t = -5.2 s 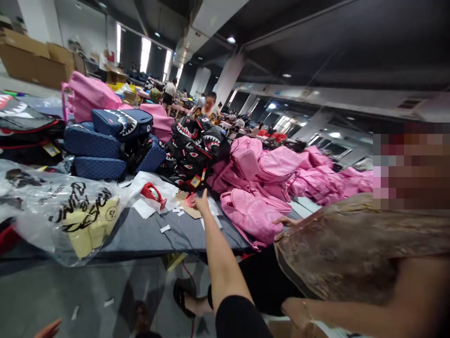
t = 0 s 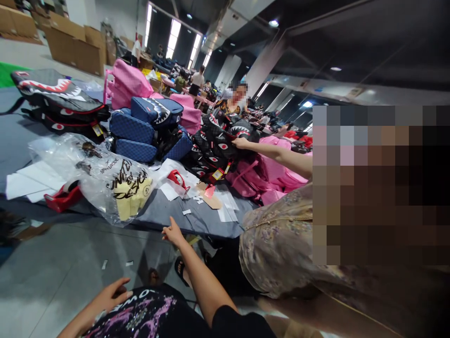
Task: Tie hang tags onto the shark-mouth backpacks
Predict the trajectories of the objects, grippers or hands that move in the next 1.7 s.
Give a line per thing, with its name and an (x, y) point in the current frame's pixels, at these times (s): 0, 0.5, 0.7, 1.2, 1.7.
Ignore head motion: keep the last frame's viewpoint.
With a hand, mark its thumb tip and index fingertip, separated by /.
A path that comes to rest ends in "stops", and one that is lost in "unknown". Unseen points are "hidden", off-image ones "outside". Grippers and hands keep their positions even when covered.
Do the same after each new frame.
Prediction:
right hand: (164, 229)/(170, 217) (163, 236)/(168, 223) (162, 238)/(166, 225) (158, 244)/(161, 230) (142, 245)/(148, 236)

